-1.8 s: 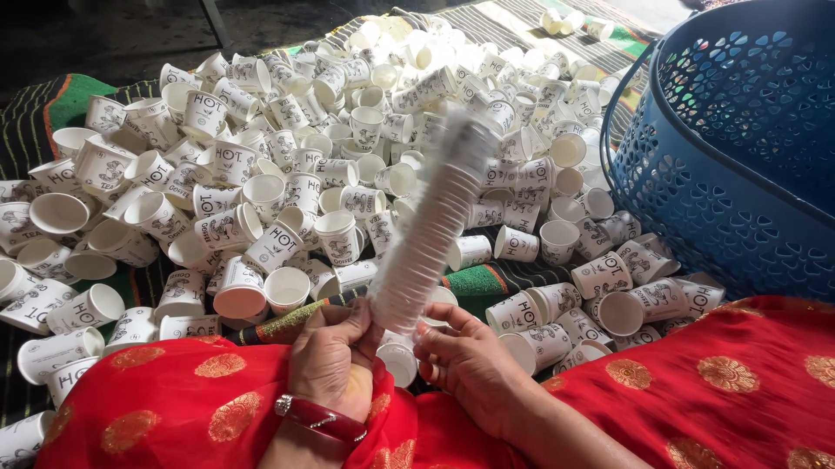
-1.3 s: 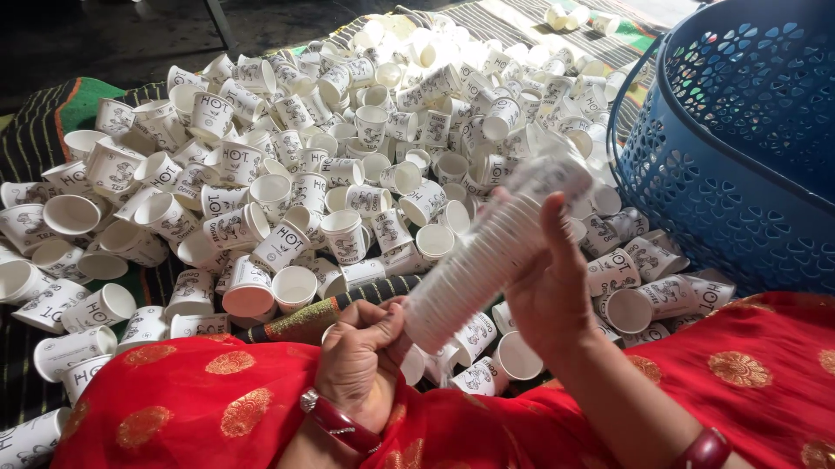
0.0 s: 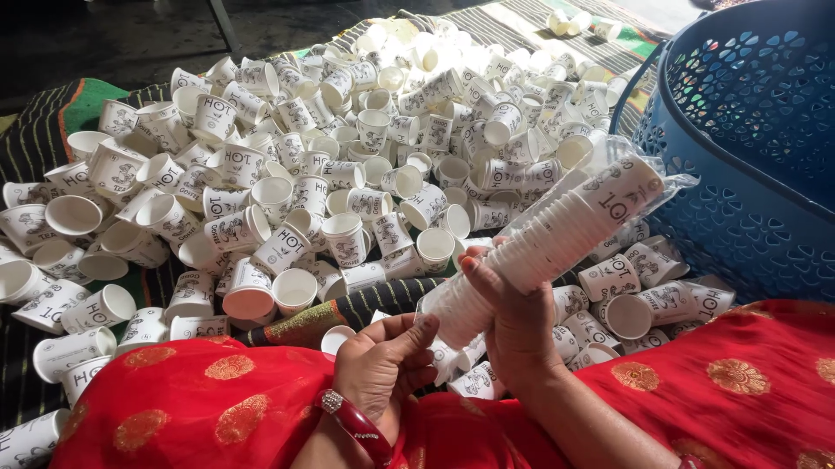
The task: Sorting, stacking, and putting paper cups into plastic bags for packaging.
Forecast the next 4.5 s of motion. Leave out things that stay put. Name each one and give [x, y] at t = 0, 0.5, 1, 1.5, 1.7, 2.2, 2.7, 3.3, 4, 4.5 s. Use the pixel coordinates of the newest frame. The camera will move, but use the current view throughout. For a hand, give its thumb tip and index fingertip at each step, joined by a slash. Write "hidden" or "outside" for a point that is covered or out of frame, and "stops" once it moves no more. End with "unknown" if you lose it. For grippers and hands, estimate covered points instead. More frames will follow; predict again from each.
plastic-wrapped stack of paper cups: [541, 248] [505, 251] [513, 255] [493, 260] [499, 258] [525, 232] [498, 231] [485, 231] [495, 272] [466, 251]
left hand: [425, 318]/[420, 324] [422, 320]/[424, 320] [432, 325]/[430, 321] [435, 329]/[417, 305] [429, 326]/[427, 306] [438, 328]/[433, 300] [433, 323]/[420, 317] [406, 310]/[418, 294] [420, 331]/[440, 319] [404, 310]/[416, 290]
right hand: [472, 265]/[493, 240] [454, 283]/[447, 262] [467, 279]/[468, 256] [436, 302]/[435, 274] [435, 301]/[448, 269] [451, 290]/[473, 251] [425, 317]/[447, 264] [416, 321]/[442, 269] [437, 316]/[462, 262] [429, 361]/[429, 298]

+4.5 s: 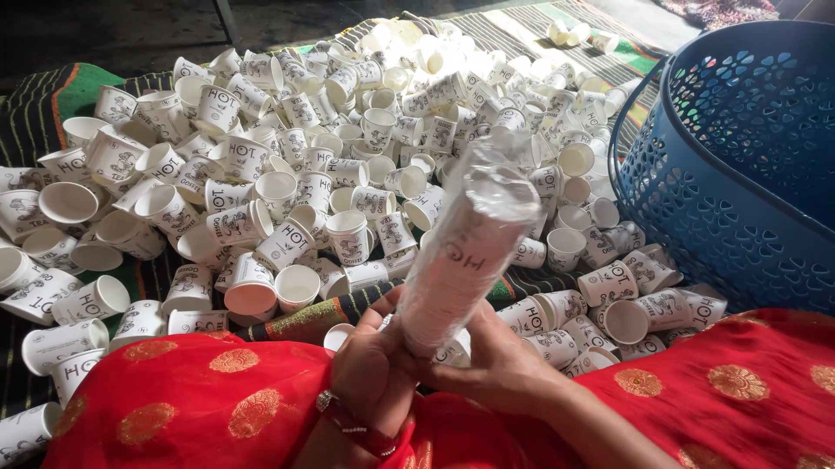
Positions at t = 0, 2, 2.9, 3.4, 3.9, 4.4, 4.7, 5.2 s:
plastic-wrapped stack of paper cups: [463, 254] hidden [746, 163] [763, 148] [760, 149] [765, 140] [757, 138] [757, 138]
blue plastic basket: [741, 163] [741, 163] [741, 163] [741, 163] [741, 163] [741, 163] [741, 163] [817, 158]
left hand: [400, 312]/[411, 292] [421, 293]/[423, 283] [410, 326]/[412, 306] [401, 334]/[404, 315] [401, 322]/[407, 309] [405, 322]/[408, 308] [409, 320]/[412, 304] [421, 315]/[422, 302]

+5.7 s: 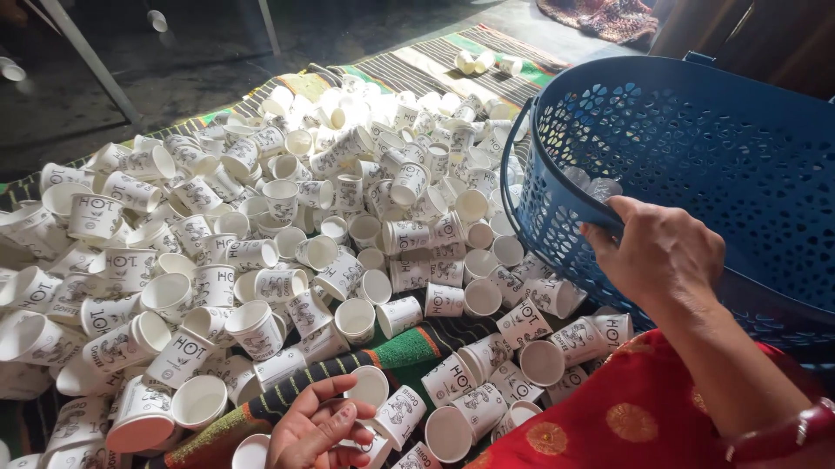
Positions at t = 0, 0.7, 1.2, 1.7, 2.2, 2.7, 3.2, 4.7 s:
blue plastic basket: [685, 202] [646, 210] stops
printed paper cup (growing nested stack): hidden hidden hidden hidden [250, 368] [367, 401] [377, 389] [375, 395]
left hand: [345, 403]/[351, 383] [355, 404]/[353, 391] [128, 396]/[83, 370] [126, 386]/[110, 373] [278, 404]/[283, 371] [390, 430]/[383, 406] [199, 317]/[152, 298] [245, 368]/[226, 367]
right hand: [586, 231]/[611, 208] [446, 331]/[453, 316] [411, 386]/[414, 373] [405, 393]/[409, 382] [385, 412]/[387, 381] [366, 456]/[353, 362] [361, 426]/[363, 355] [361, 435]/[362, 361]

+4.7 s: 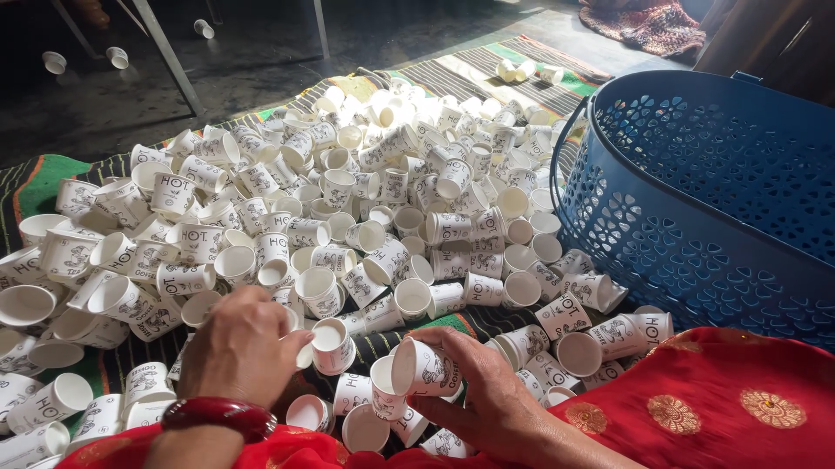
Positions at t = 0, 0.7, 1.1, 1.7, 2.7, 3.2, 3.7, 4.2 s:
printed paper cup (growing nested stack): [425, 369] [443, 348] [442, 350] [439, 363] [448, 341] [439, 347] [444, 349] [465, 325]
white printed paper cup: [290, 326] [403, 374] [403, 386] [400, 367] [408, 373] [413, 380] [418, 376] [444, 339]
left hand: [300, 337]/[282, 336] [393, 400]/[400, 374] [412, 414]/[397, 399] [402, 395]/[398, 316] [435, 398]/[389, 286] [440, 397]/[398, 295] [431, 405]/[394, 292] [389, 406]/[362, 337]
right hand: [412, 405]/[412, 337] [429, 378]/[433, 319] [433, 382]/[433, 322] [423, 398]/[413, 325] [436, 371]/[450, 293] [434, 374]/[433, 305] [431, 366]/[437, 310] [482, 303]/[467, 283]

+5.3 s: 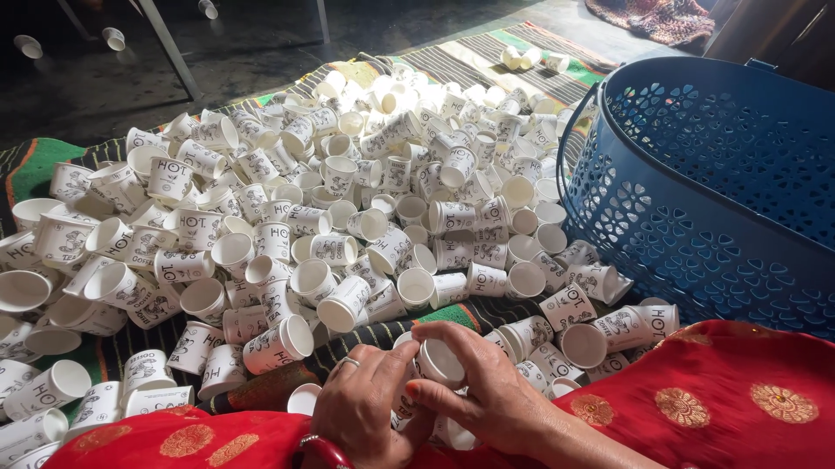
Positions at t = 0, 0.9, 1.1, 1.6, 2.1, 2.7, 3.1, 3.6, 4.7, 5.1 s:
printed paper cup (growing nested stack): [437, 365] [438, 358] [439, 357] [438, 357] [439, 356] [430, 344] [436, 336] [442, 337] [410, 354] [403, 359]
white printed paper cup: [277, 344] [279, 335] [282, 336] [282, 340] [294, 339] [354, 349] [386, 339] [404, 349] [343, 355] [335, 350]
left hand: [426, 407]/[409, 341] [287, 340]/[286, 310] [282, 344]/[267, 318] [267, 330]/[263, 327] [280, 330]/[274, 328] [335, 335]/[326, 338] [377, 338]/[370, 337] [394, 333]/[379, 337] [363, 363]/[316, 335] [371, 357]/[318, 332]
right hand: [417, 380]/[418, 332] [418, 371]/[420, 330] [418, 370]/[419, 329] [418, 370]/[420, 329] [417, 370]/[421, 330] [432, 356]/[434, 309] [441, 351]/[442, 298] [435, 353]/[441, 285] [417, 386]/[429, 306] [407, 400]/[419, 328]

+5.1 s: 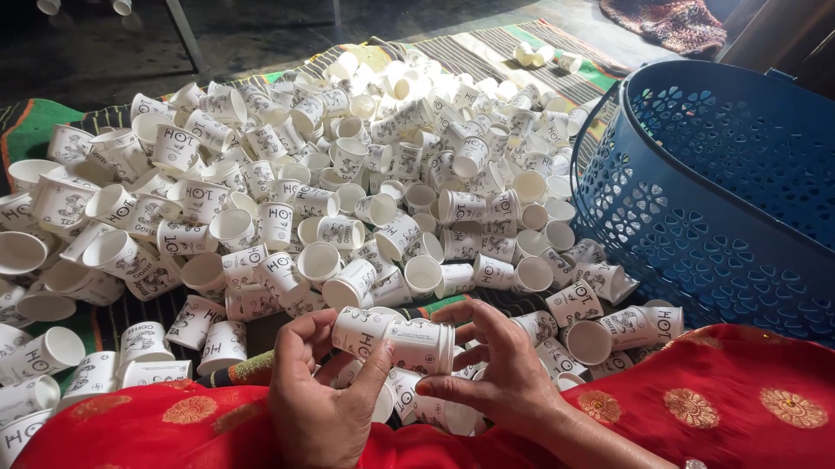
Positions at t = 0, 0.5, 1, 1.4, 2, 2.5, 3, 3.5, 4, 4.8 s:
printed paper cup (growing nested stack): [420, 348] [423, 344] [415, 344] [431, 348] [432, 349] [432, 347] [432, 346] [434, 344] [437, 342] [411, 329]
white printed paper cup: [361, 332] [382, 335] hidden hidden hidden hidden hidden hidden hidden hidden
white printed paper cup: [282, 275] [282, 275] [282, 275] [282, 275] [282, 275] [298, 281] [313, 287] [357, 294] [380, 308] [386, 323]
left hand: [388, 344]/[335, 316] [413, 354]/[360, 323] [407, 359]/[383, 333] [402, 364]/[396, 329] [383, 347]/[377, 314] [283, 312]/[300, 256] [307, 304]/[323, 262] [386, 304]/[344, 265] [406, 323]/[371, 271] [430, 360]/[386, 270]
right hand: [423, 388]/[436, 317] [425, 384]/[439, 317] [425, 377]/[433, 314] [426, 385]/[429, 324] [424, 388]/[429, 332] [425, 385]/[433, 328] [426, 384]/[434, 325] [427, 381]/[435, 324] [425, 380]/[434, 325] [417, 374]/[448, 281]

